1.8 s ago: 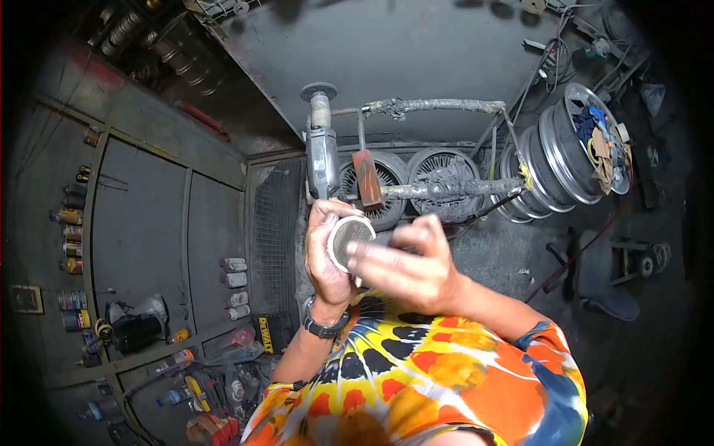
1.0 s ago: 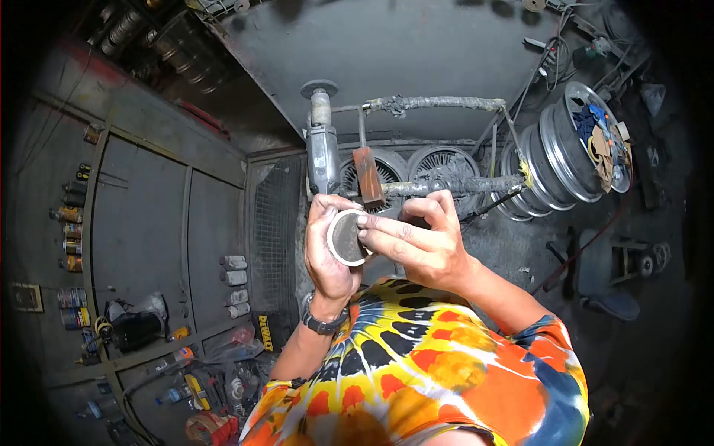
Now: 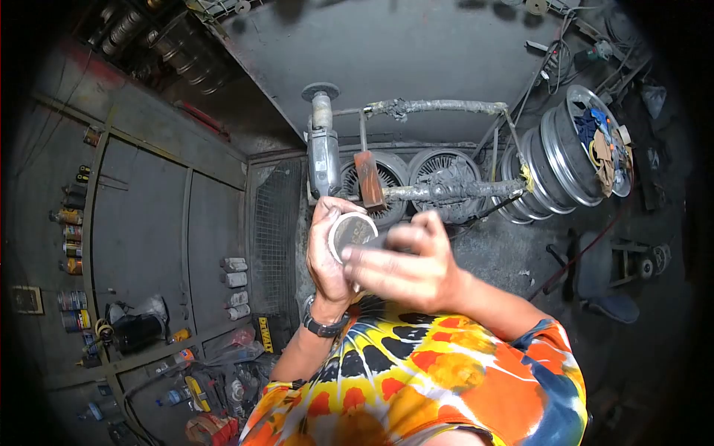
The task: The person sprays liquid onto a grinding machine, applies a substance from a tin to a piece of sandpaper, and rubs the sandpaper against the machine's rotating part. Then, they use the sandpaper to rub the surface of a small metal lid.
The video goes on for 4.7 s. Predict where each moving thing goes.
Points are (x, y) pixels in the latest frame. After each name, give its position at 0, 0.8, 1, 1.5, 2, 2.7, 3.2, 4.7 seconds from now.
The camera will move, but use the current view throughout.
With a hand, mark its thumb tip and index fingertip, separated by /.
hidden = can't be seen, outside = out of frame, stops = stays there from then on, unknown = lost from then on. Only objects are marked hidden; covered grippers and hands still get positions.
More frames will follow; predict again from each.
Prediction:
dark gray piece of sandpaper: (374, 249) (380, 250) (384, 242) (380, 258) (387, 241) (391, 238) (378, 256) (381, 244)
left hand: (327, 210)/(353, 213) (326, 211)/(352, 212) (328, 210)/(354, 211) (325, 208)/(352, 210) (321, 211)/(347, 212) (318, 212)/(348, 213) (327, 210)/(354, 214) (343, 208)/(368, 220)
right hand: (381, 260)/(367, 245) (385, 270)/(369, 256) (389, 264)/(373, 252) (386, 274)/(372, 261) (388, 271)/(372, 256) (388, 270)/(376, 258) (383, 273)/(369, 259) (389, 267)/(373, 256)

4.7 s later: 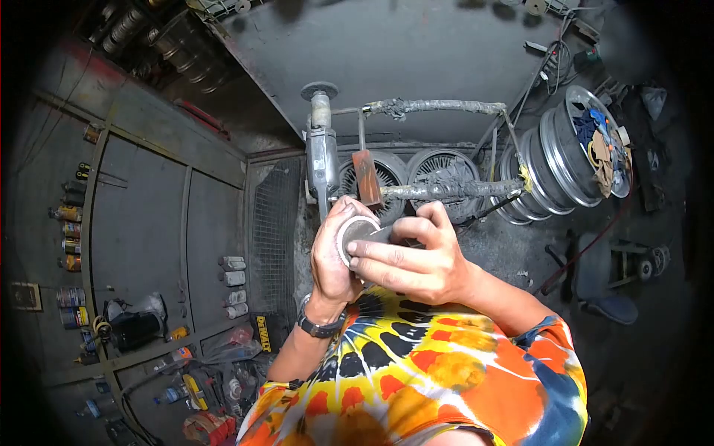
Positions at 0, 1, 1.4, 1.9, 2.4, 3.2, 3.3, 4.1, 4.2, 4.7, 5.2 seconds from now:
small round metal lid with white rim: (358, 242) (368, 248) (371, 248) (371, 248) (371, 249) (370, 244) (370, 244) (371, 243) stops
dark gray piece of sandpaper: (377, 241) (386, 236) (391, 232) (391, 232) (392, 240) (395, 233) (395, 233) (394, 239) (398, 230) (393, 236) (390, 242)
left hand: (340, 204)/(364, 217) (357, 212)/(375, 223) (359, 211)/(378, 222) (362, 213)/(380, 225) (358, 212)/(379, 222) (354, 211)/(379, 215) (353, 211)/(378, 215) (351, 209)/(377, 213) stops

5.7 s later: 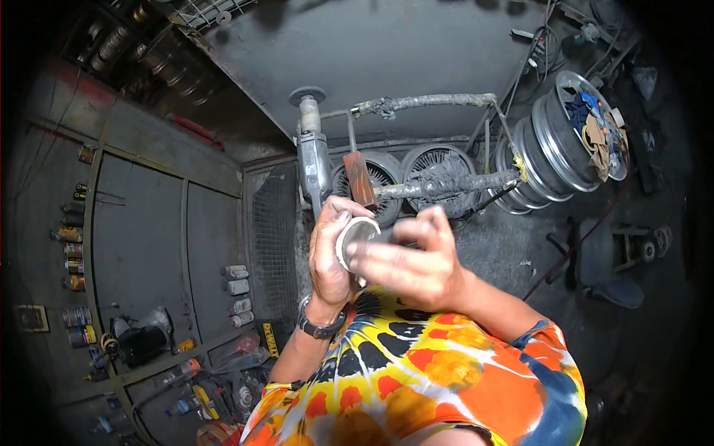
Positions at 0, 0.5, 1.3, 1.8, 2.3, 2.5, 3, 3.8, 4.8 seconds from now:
small round metal lid with white rim: (359, 244) (362, 243) (363, 239) (344, 233) (360, 231) (364, 236) (338, 244) (265, 371) (276, 394)
dark gray piece of sandpaper: (379, 242) (387, 234) (385, 238) (426, 209) (432, 206) (434, 205) (438, 202) (344, 329) (342, 367)
left hand: (335, 213)/(363, 215) (340, 212)/(366, 213) (342, 207)/(368, 208) (323, 195)/(355, 202) (331, 194)/(358, 199) (336, 203)/(364, 206) (292, 230)/(345, 206) (232, 372)/(254, 340) (243, 383)/(273, 376)
right hand: (381, 273)/(364, 260) (386, 265)/(368, 252) (387, 262)/(369, 246) (434, 227)/(416, 202) (404, 267)/(357, 222) (411, 260)/(364, 225) (439, 201)/(434, 180) (343, 328)/(334, 311) (338, 361)/(328, 349)

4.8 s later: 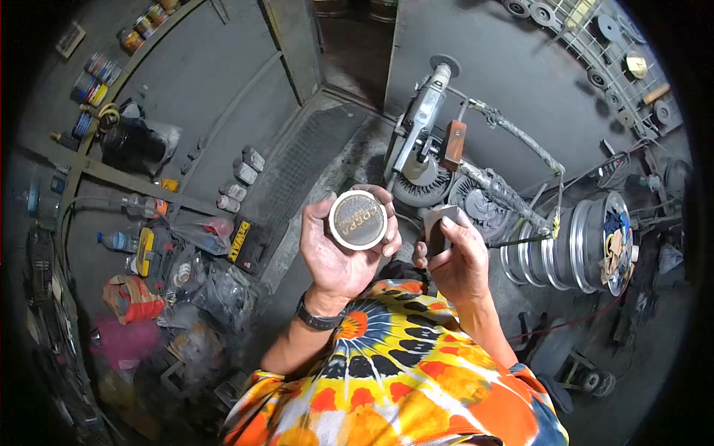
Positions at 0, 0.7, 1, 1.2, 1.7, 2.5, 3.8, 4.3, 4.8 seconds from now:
small round metal lid with white rim: (358, 220) (507, 159) (535, 158) (544, 162) (547, 166) (546, 159) (547, 165) stops
dark gray piece of sandpaper: (441, 232) (542, 172) (559, 172) (559, 171) (557, 179) (555, 164) (556, 171) (549, 174) (548, 179)
left hand: (323, 186)/(381, 193) (494, 122)/(514, 142) (525, 124)/(541, 146) (536, 128)/(550, 148) (542, 139)/(550, 155) (543, 132)/(548, 148) (546, 138)/(549, 152) stops
right hand: (449, 220)/(437, 209) (546, 170)/(536, 158) (559, 168)/(554, 158) (555, 185)/(567, 160) (551, 191)/(563, 165) (546, 181)/(557, 157) (547, 185)/(559, 160) (542, 185)/(553, 161) (540, 191)/(552, 167)

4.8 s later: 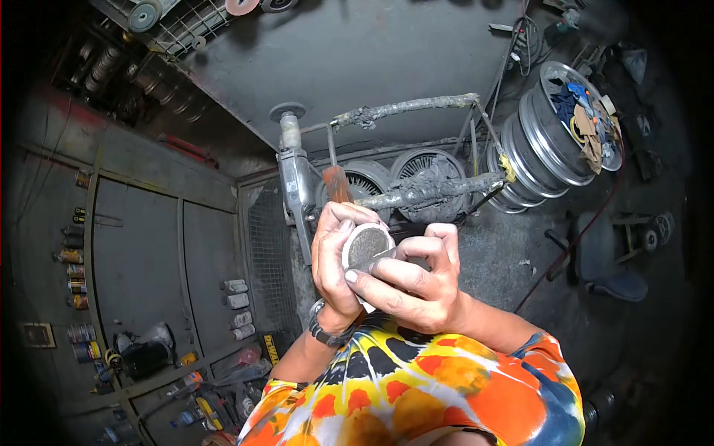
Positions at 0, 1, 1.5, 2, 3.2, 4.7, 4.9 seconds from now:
dark gray piece of sandpaper: (377, 274) (390, 248) (390, 249) (384, 272) (391, 241) (381, 263) (377, 269)
right hand: (382, 287)/(366, 265) (386, 276)/(372, 255) (392, 277)/(377, 255) (391, 278)/(377, 257) (390, 270)/(375, 249) (385, 276)/(367, 260) (386, 277)/(367, 257)

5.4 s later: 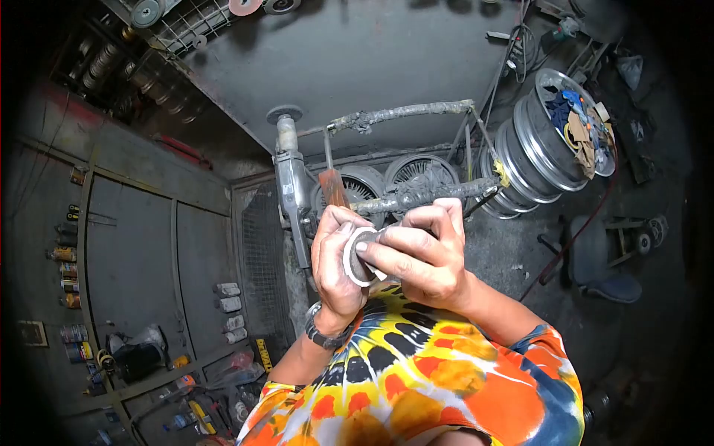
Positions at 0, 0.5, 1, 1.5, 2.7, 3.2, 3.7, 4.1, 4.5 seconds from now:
small round metal lid with white rim: (364, 256) (365, 260) (360, 243) (367, 247) (344, 252) (348, 253) (351, 250) stops
dark gray piece of sandpaper: (382, 254) (382, 264) (411, 235) (392, 249) (374, 263) (374, 259) (374, 246) stops
left hand: (335, 224)/(366, 227) (339, 226)/(367, 229) (334, 217)/(362, 209) (336, 218)/(371, 216) (315, 230)/(347, 222) (321, 231)/(352, 224) (319, 227)/(348, 221) (321, 225)/(347, 219) (328, 224)/(354, 219)
right hand: (387, 272)/(368, 251) (389, 276)/(371, 254) (423, 213)/(403, 203) (381, 238)/(379, 223) (356, 248)/(366, 232) (349, 258)/(360, 237) (346, 250)/(356, 231) (349, 243)/(360, 227) (352, 239)/(363, 221)

